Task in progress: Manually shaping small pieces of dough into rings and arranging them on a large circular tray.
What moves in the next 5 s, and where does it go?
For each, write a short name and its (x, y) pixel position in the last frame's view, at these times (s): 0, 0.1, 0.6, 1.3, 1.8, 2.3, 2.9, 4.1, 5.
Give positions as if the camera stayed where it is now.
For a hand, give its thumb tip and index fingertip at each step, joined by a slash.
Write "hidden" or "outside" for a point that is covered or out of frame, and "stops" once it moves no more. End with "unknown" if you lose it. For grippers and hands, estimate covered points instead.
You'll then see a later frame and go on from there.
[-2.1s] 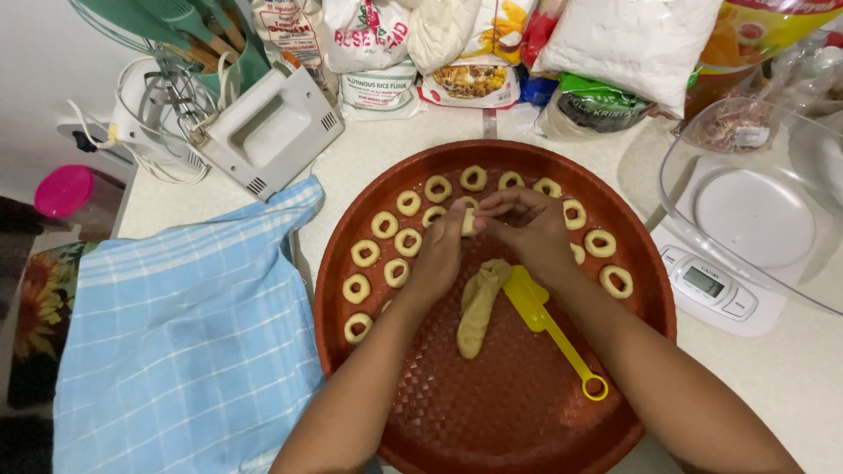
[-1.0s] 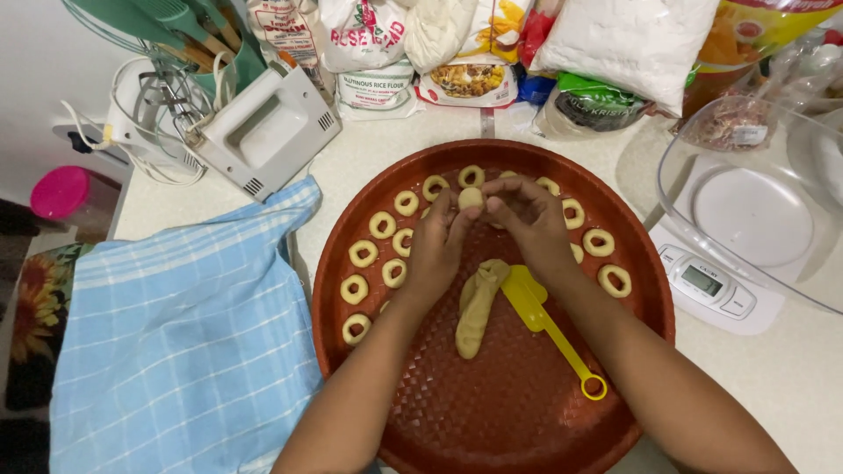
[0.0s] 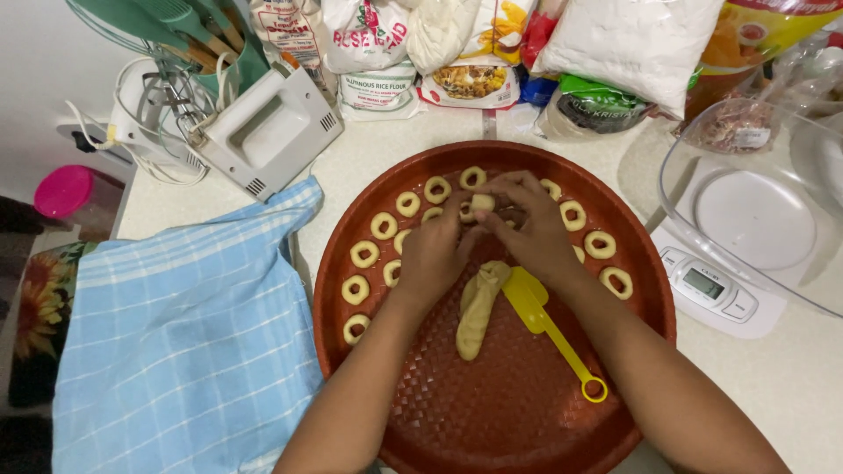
small piece of pale dough: (482, 203) (482, 206) (481, 215) (484, 206) (482, 215) (479, 221) (477, 214) (469, 214) (468, 222)
left hand: (479, 231)/(471, 205) (478, 231)/(470, 199) (475, 228)/(475, 228) (479, 209)/(482, 232) (470, 211)/(481, 229) (478, 218)/(480, 228) (482, 220)/(472, 217) (463, 205)/(486, 211) (458, 195)/(488, 218)
right hand: (475, 212)/(475, 188) (477, 210)/(476, 186) (478, 207)/(466, 195) (487, 201)/(476, 186) (479, 220)/(466, 205) (473, 230)/(462, 206) (479, 219)/(469, 191) (480, 214)/(470, 205) (480, 208)/(468, 195)

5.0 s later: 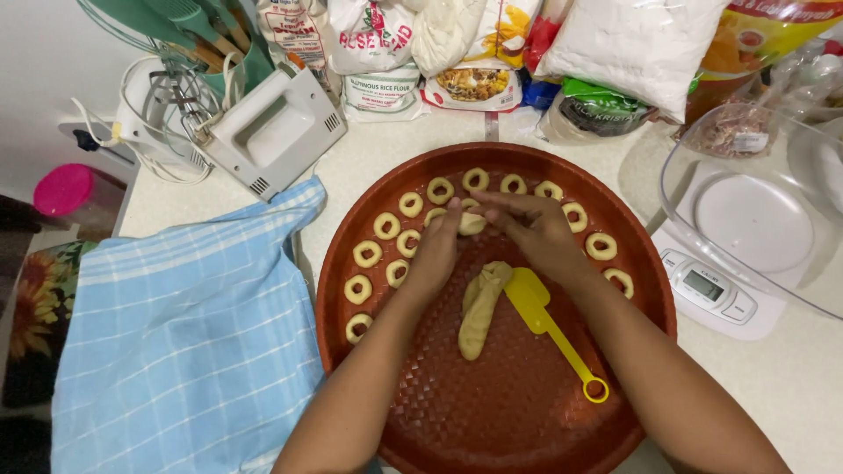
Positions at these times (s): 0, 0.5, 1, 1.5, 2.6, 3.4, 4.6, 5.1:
right hand: (484, 210)/(473, 197) (476, 216)/(474, 207) (475, 221)/(473, 203) (481, 214)/(470, 208) (492, 197)/(484, 181) (474, 217)/(474, 208) (471, 226)/(464, 218) (474, 221)/(465, 211)

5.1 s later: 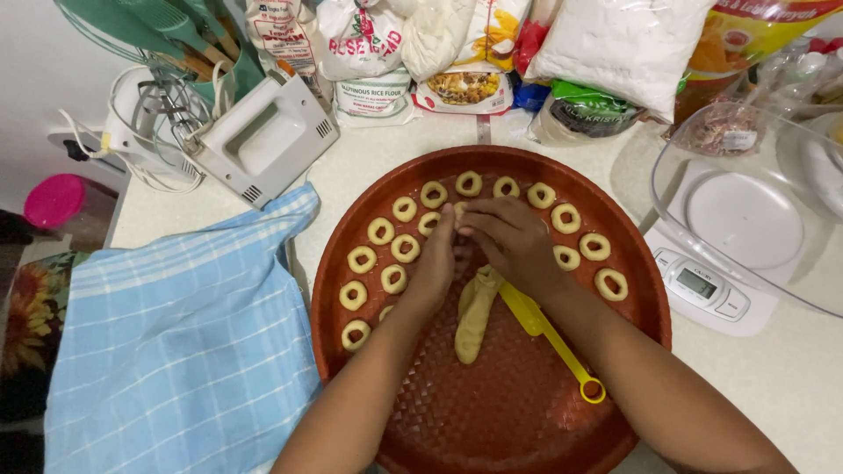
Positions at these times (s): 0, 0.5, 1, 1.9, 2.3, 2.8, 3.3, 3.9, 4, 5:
small piece of pale dough: (460, 213) (467, 210) (476, 220) (472, 217) (483, 208) (479, 217) (478, 214) (476, 215) (475, 215) (472, 222)
left hand: (450, 191)/(480, 220) (455, 197)/(473, 203) (462, 207)/(489, 210) (460, 202)/(463, 196) (480, 211)/(479, 201) (482, 212)/(478, 207) (480, 210)/(475, 206) (489, 217)/(481, 215) (489, 217)/(483, 216) (479, 221)/(486, 221)
right hand: (466, 224)/(457, 215) (478, 216)/(470, 214) (477, 214)/(472, 203) (461, 229)/(463, 196) (483, 204)/(485, 190) (481, 208)/(479, 205) (475, 230)/(469, 196) (482, 225)/(462, 199) (482, 225)/(462, 200) (477, 230)/(464, 204)

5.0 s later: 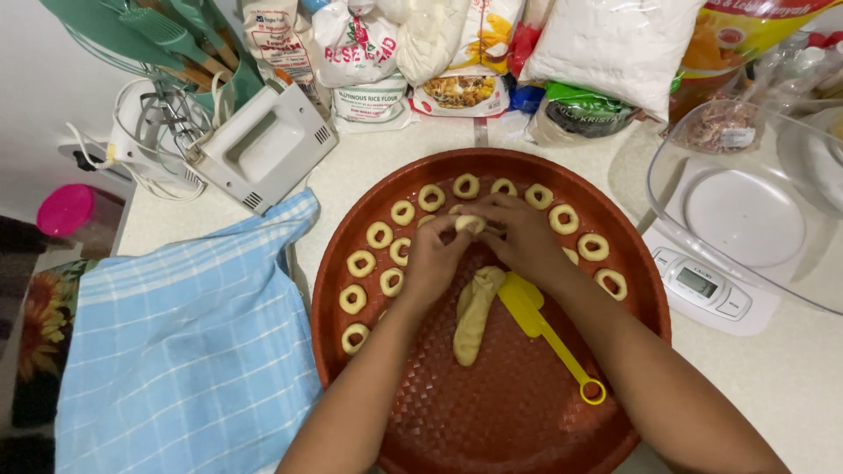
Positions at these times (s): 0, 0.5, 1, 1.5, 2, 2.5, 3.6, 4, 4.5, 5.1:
small piece of pale dough: (469, 224) (467, 216) (470, 221) (476, 221) (480, 216) (480, 216) (493, 205) (474, 209) (474, 212) (481, 219)
left hand: (476, 223)/(483, 223) (473, 213)/(477, 214) (475, 220)/(478, 222) (473, 215)/(485, 216) (463, 206)/(477, 225) (470, 208)/(481, 221) (485, 222)/(489, 221) (467, 214)/(479, 206) (472, 213)/(469, 201) (472, 218)/(481, 220)
right hand: (474, 232)/(460, 206) (470, 227)/(458, 197) (469, 223)/(462, 219) (474, 214)/(464, 226) (496, 184)/(475, 209) (487, 204)/(471, 211) (493, 206)/(490, 194) (478, 218)/(477, 196) (467, 227)/(471, 194) (483, 203)/(478, 196)

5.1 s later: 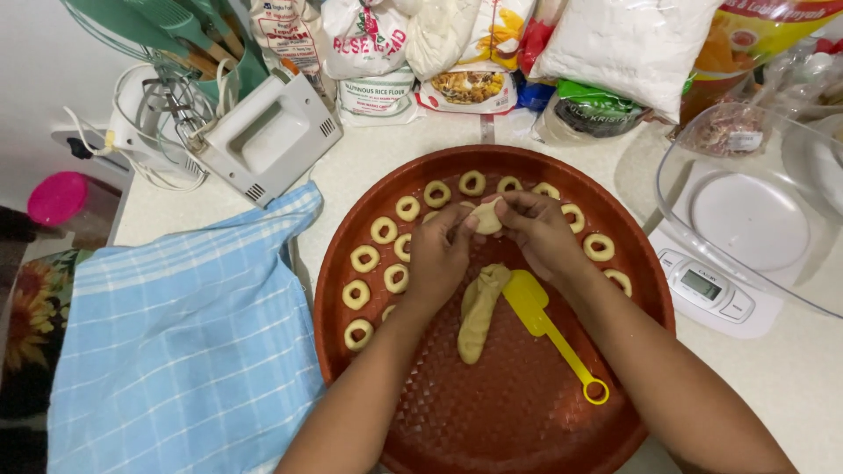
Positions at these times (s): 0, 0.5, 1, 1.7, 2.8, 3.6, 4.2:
left hand: (478, 216)/(486, 218) (478, 214)/(485, 219) (470, 210)/(478, 238) (486, 208)/(496, 227) (468, 208)/(485, 195) (467, 208)/(476, 208) (467, 211)/(481, 234)
right hand: (489, 201)/(484, 194) (483, 221)/(480, 198) (481, 229)/(465, 210) (496, 196)/(489, 181) (476, 223)/(467, 196) (475, 217)/(469, 199) (471, 231)/(467, 206)

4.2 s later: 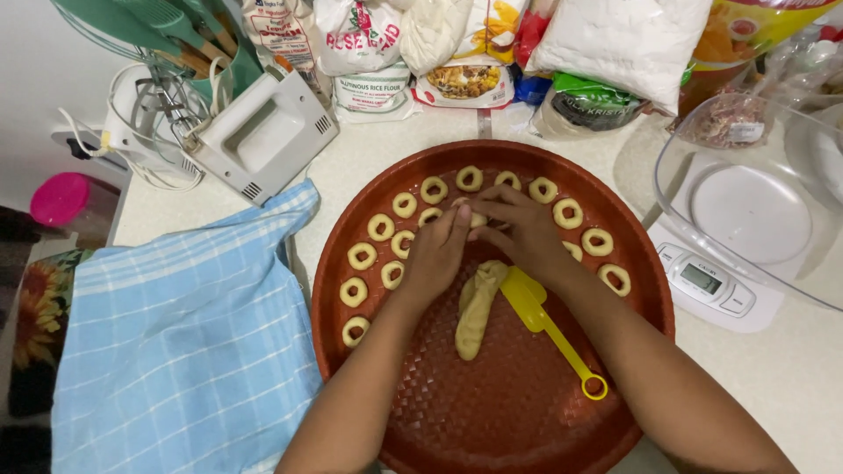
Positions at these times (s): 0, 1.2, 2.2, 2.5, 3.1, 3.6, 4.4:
left hand: (463, 208)/(477, 231) (470, 214)/(481, 216) (476, 203)/(476, 234) (465, 197)/(480, 226) (483, 217)/(470, 224) (480, 219)/(472, 227) (486, 224)/(474, 225)
right hand: (468, 228)/(464, 204) (474, 205)/(468, 191) (479, 206)/(467, 191) (474, 224)/(470, 196) (480, 231)/(466, 194) stops

